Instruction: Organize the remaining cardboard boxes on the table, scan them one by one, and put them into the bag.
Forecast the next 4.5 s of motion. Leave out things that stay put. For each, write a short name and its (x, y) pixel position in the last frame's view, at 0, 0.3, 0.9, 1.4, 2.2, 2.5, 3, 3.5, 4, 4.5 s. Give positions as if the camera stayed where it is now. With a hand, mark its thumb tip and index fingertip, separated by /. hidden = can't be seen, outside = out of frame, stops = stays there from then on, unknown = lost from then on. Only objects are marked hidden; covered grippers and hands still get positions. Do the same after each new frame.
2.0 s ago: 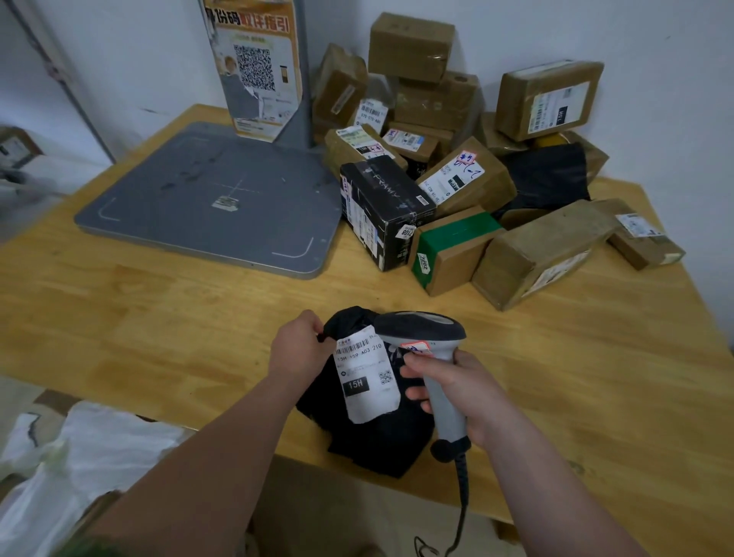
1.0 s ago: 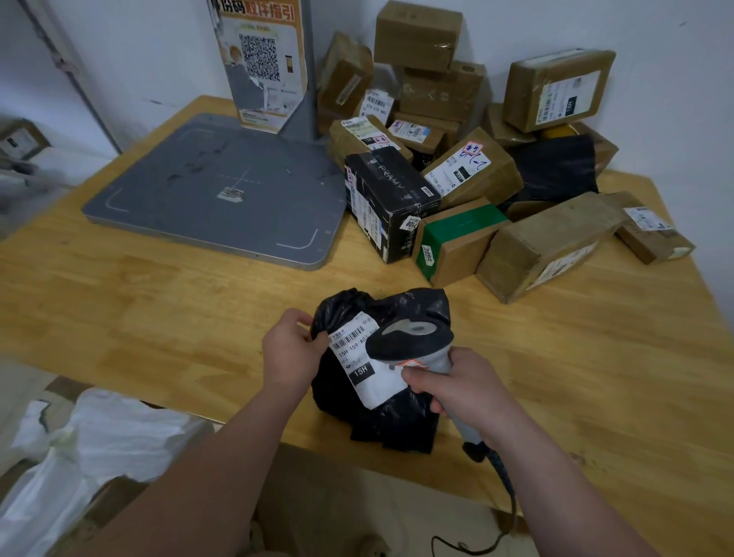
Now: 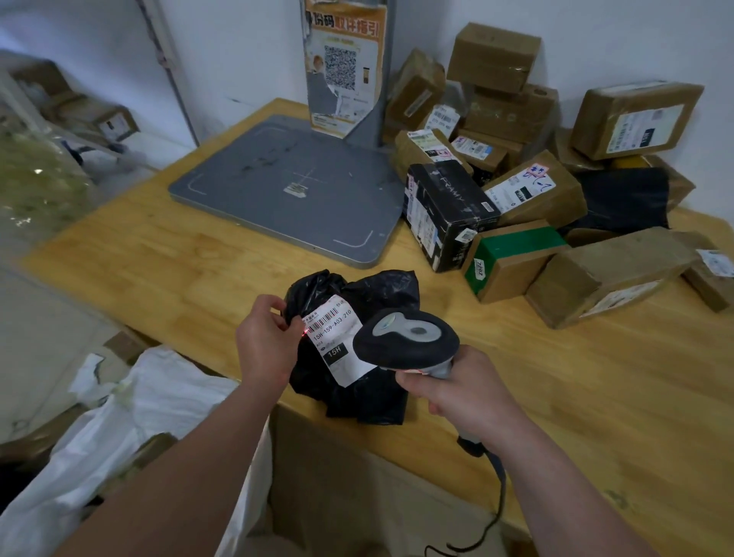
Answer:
handheld barcode scanner: (417, 354) (348, 347) (218, 412) (228, 440) (156, 390) (148, 393) (94, 348) (102, 349) (172, 350) (381, 262)
black plastic mailer with white label: (346, 348) (279, 359) (119, 536) (194, 535) (207, 420) stops
large white woven sack: (143, 459) (143, 459) (143, 459) (143, 459) (117, 507) (90, 510) (52, 478) (54, 485) (111, 492) (160, 402)
left hand: (296, 315)/(287, 308) (202, 336)/(188, 329) (8, 535)/(4, 530) (122, 511)/(128, 494) outside outside outside outside (12, 432)/(42, 409) (277, 250)/(296, 235)
right hand: (398, 375)/(408, 381) (326, 369)/(336, 373) (206, 442)/(216, 439) (209, 464)/(219, 461) (148, 408)/(168, 398) (138, 410)/(159, 407) (79, 369)/(106, 367) (69, 372)/(87, 370) (137, 370)/(162, 369) (357, 257)/(362, 263)

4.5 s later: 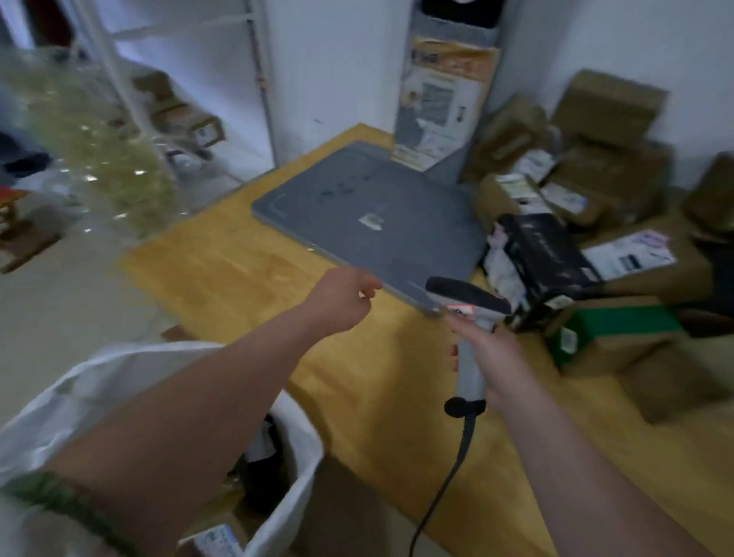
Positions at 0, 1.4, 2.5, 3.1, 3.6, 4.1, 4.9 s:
handheld barcode scanner: (470, 327) (600, 441) (700, 520) (706, 523) (633, 475) (403, 418) (296, 415)
black printed box with white label: (539, 266) (492, 347) (520, 409) (520, 409) (517, 399) (268, 388) (124, 451)
left hand: (359, 296)/(378, 280) (504, 366)/(507, 360) (506, 451)/(488, 408) (502, 453)/(488, 415) (500, 427)/(482, 413) (191, 427)/(220, 429) (132, 497)/(95, 460)
right hand: (444, 318)/(448, 324) (576, 417)/(553, 411) (646, 500)/(654, 522) (647, 497)/(655, 519) (592, 453)/(584, 459) (366, 415)/(355, 399) (257, 422)/(264, 421)

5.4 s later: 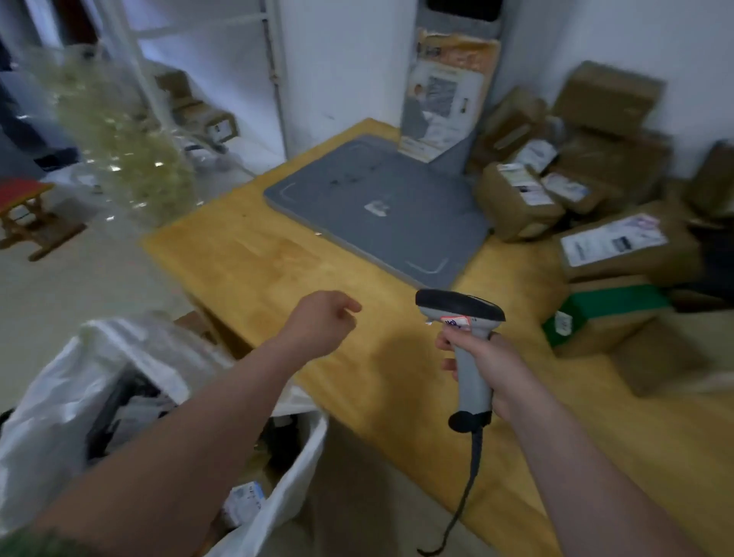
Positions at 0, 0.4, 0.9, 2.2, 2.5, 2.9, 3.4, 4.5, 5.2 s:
handheld barcode scanner: (468, 339) (644, 375) (693, 405) (622, 422) (598, 416) (593, 409) (584, 403) (329, 357) (316, 351)
cardboard box with green tape: (604, 315) (604, 315) (572, 322) (498, 372) (493, 373) (483, 371) (470, 366) (113, 476) (150, 383)
left hand: (349, 312)/(359, 304) (570, 323)/(558, 286) (583, 349)/(563, 292) (486, 359)/(464, 339) (483, 361)/(457, 333) (470, 357)/(445, 330) (452, 348)/(430, 322) (117, 410)/(86, 425) (167, 355)/(117, 348)
right hand: (438, 330)/(437, 336) (646, 342)/(640, 347) (716, 374)/(713, 376) (640, 439)/(639, 456) (617, 442)/(637, 465) (608, 434)/(618, 443) (596, 427)/(610, 440) (288, 393)/(297, 401) (261, 365)/(268, 372)

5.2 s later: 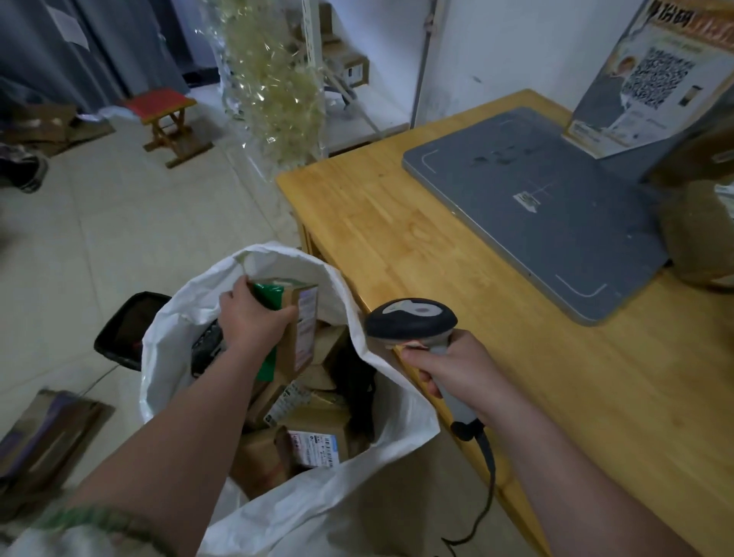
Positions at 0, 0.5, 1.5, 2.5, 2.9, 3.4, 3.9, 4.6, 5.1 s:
handheld barcode scanner: (424, 339) (457, 344) outside (652, 377) stops
cardboard box with green tape: (284, 330) (254, 328) hidden hidden hidden hidden hidden hidden hidden
cardboard box marked 4-1-3: (700, 232) (700, 232) (700, 232) outside (729, 235) (669, 273) (682, 268) stops
taped cardboard box with narrow sticker: (700, 149) (700, 149) (700, 149) (700, 149) (700, 149) (700, 149) (728, 140) outside outside
left hand: (300, 304)/(257, 283) (339, 305)/(341, 300) outside outside outside/(725, 185) (717, 230)/(695, 234) outside outside outside
right hand: (401, 352)/(407, 362) (438, 360)/(441, 363) outside outside outside outside/(720, 284) outside outside outside

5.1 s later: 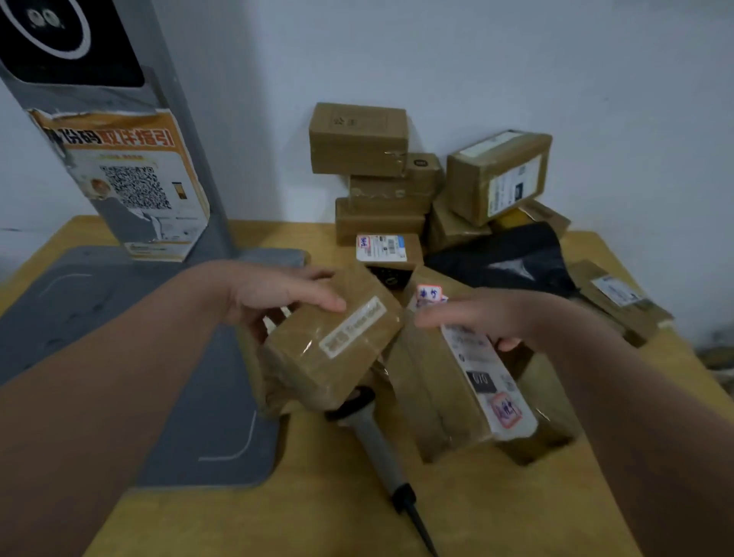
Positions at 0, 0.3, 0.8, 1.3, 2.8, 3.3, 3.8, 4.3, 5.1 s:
handheld barcode scanner: (369, 436) (369, 436) (369, 436) (369, 436) (369, 436) (369, 436) (369, 436) (369, 436) (365, 417)
taped cardboard box with narrow sticker: (333, 339) (306, 489) stops
small cardboard box with 070 label: (459, 385) (485, 456) stops
cardboard box printed with Chinese characters: (359, 139) (359, 139) (359, 139) (359, 139) (404, 207) (314, 223) (314, 330) (291, 298) (233, 364)
cardboard box with Mi logo: (396, 181) (396, 181) (396, 181) (396, 181) (449, 307) (458, 310) (490, 299) (374, 327) (374, 327)
long flat brown cardboard box: (378, 217) (378, 217) (378, 217) (380, 220) (435, 375) (424, 373) (418, 384) (442, 358) (442, 358)
left hand: (353, 319)/(351, 292) (351, 402)/(351, 363) (335, 189)/(313, 197) (347, 215)/(348, 213) (388, 353)/(374, 335) (238, 263)/(300, 255) (197, 301)/(232, 309) (203, 320)/(223, 317) (146, 401)/(184, 393)
right hand: (411, 321)/(430, 330) (418, 392)/(428, 370) (430, 206)/(433, 215) (406, 183)/(418, 198) (512, 332)/(505, 328) (514, 350)/(535, 340) (455, 343)/(521, 290) (432, 385)/(425, 367) (356, 479)/(367, 458)

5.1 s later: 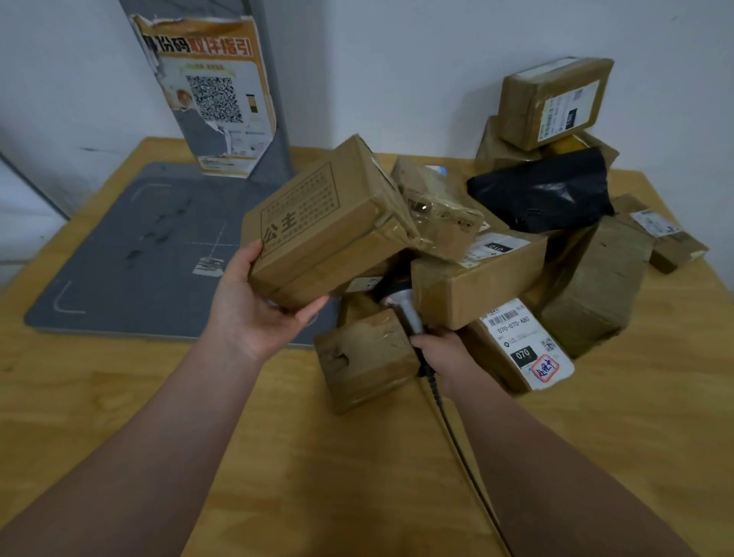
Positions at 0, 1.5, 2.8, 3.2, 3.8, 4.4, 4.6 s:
handheld barcode scanner: (407, 316) (551, 385) (558, 535) (540, 534) outside outside (336, 519)
cardboard box printed with Chinese characters: (327, 224) (435, 451) (387, 522) (368, 529) outside outside outside
left hand: (266, 241)/(288, 246) (437, 525)/(395, 445) outside/(317, 461) outside/(301, 465) outside outside outside
right hand: (407, 343)/(414, 335) (526, 432)/(504, 393) outside outside outside outside outside/(327, 548)

